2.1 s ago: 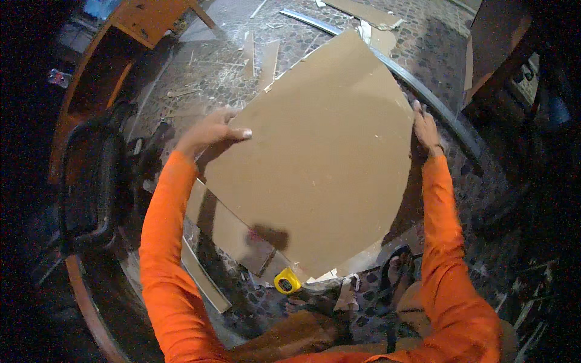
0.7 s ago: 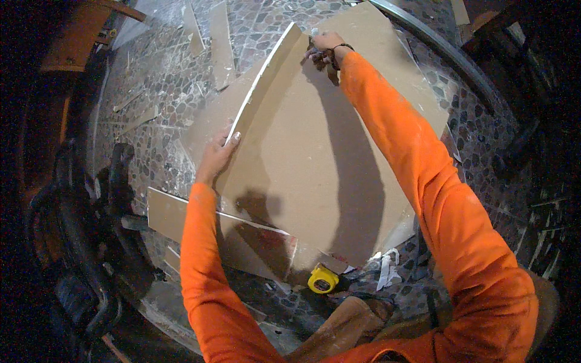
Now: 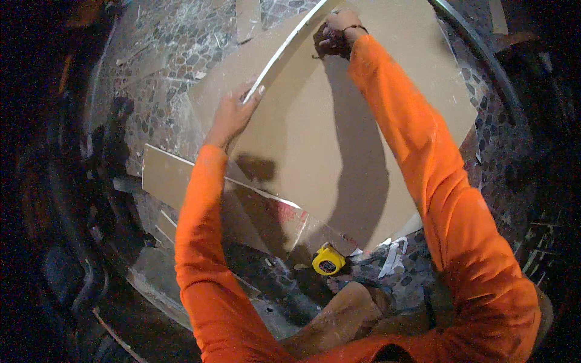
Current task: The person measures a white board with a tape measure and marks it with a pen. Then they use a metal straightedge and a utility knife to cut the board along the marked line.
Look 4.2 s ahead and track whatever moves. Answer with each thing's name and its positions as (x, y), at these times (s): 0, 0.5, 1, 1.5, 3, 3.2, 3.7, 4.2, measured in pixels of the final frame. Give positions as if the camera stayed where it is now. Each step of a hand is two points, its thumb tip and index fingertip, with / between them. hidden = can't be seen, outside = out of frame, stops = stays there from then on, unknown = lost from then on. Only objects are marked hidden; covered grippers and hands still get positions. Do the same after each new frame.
large brown-faced drywall board: (331, 132) (346, 129) (340, 136) (340, 136) (356, 134) (347, 123) (404, 121) (396, 156)
narrow drywall strip: (271, 73) (262, 87) (244, 96) (203, 136) hidden hidden hidden hidden
utility knife: (327, 22) (251, 129) (219, 203) (451, 185) (461, 71) (545, 121) hidden outside
left hand: (264, 92)/(258, 85) (262, 87)/(255, 82) (286, 41)/(280, 29) (195, 174)/(187, 164) (136, 173)/(190, 134) unknown
right hand: (323, 18)/(328, 23) (246, 132)/(253, 135) (216, 200)/(221, 201) (456, 200)/(451, 191) (465, 78)/(451, 75) (551, 143)/(529, 130) unknown

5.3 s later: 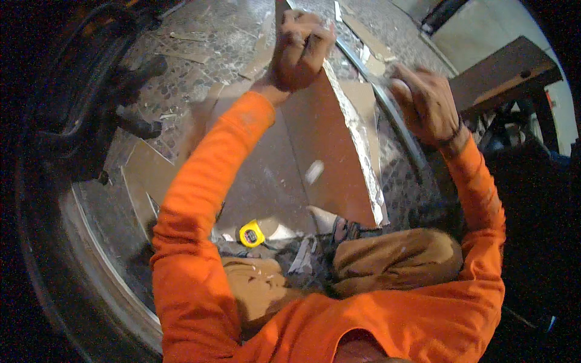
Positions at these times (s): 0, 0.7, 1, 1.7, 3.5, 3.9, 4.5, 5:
large brown-faced drywall board: (329, 141) (338, 135) (346, 135) (377, 145) (248, 150) (241, 146) (192, 106) (213, 104)
utility knife: (385, 80) (378, 124) (384, 122) hidden (362, 182) (349, 168) (379, 184) (402, 123)
left hand: (334, 38)/(335, 43) (358, 44)/(357, 38) (357, 42)/(360, 40) (422, 47)/(400, 48) (178, 115)/(176, 111) (164, 162)/(157, 153) (113, 134)/(98, 118) (84, 153)/(75, 136)
right hand: (388, 105)/(393, 97) (379, 132)/(391, 116) (388, 118)/(386, 106) (476, 159)/(465, 154) (361, 184)/(358, 174) (347, 169)/(344, 167) (377, 180)/(377, 179) (391, 133)/(401, 121)

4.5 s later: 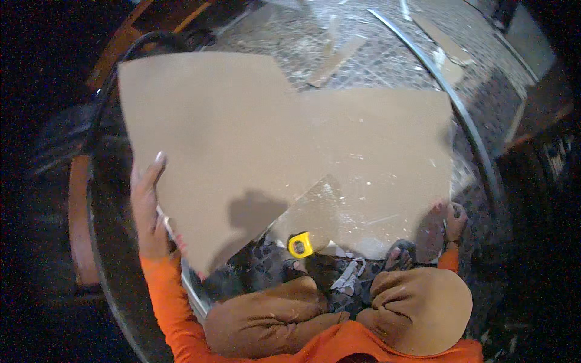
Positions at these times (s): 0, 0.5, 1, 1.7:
large brown-faced drywall board: (218, 150) (219, 166) (211, 174) (216, 186)
utility knife: (453, 210) (484, 137) hidden hidden
long metal straightedge: (449, 93) (449, 93) (453, 117) (456, 154)
left hand: (164, 168)/(156, 152) (142, 182)/(139, 165) (156, 168)/(151, 164) (154, 177)/(147, 170)
right hand: (451, 204)/(452, 203) (472, 149)/(483, 134) (469, 170)/(479, 159) (305, 258)/(291, 250)

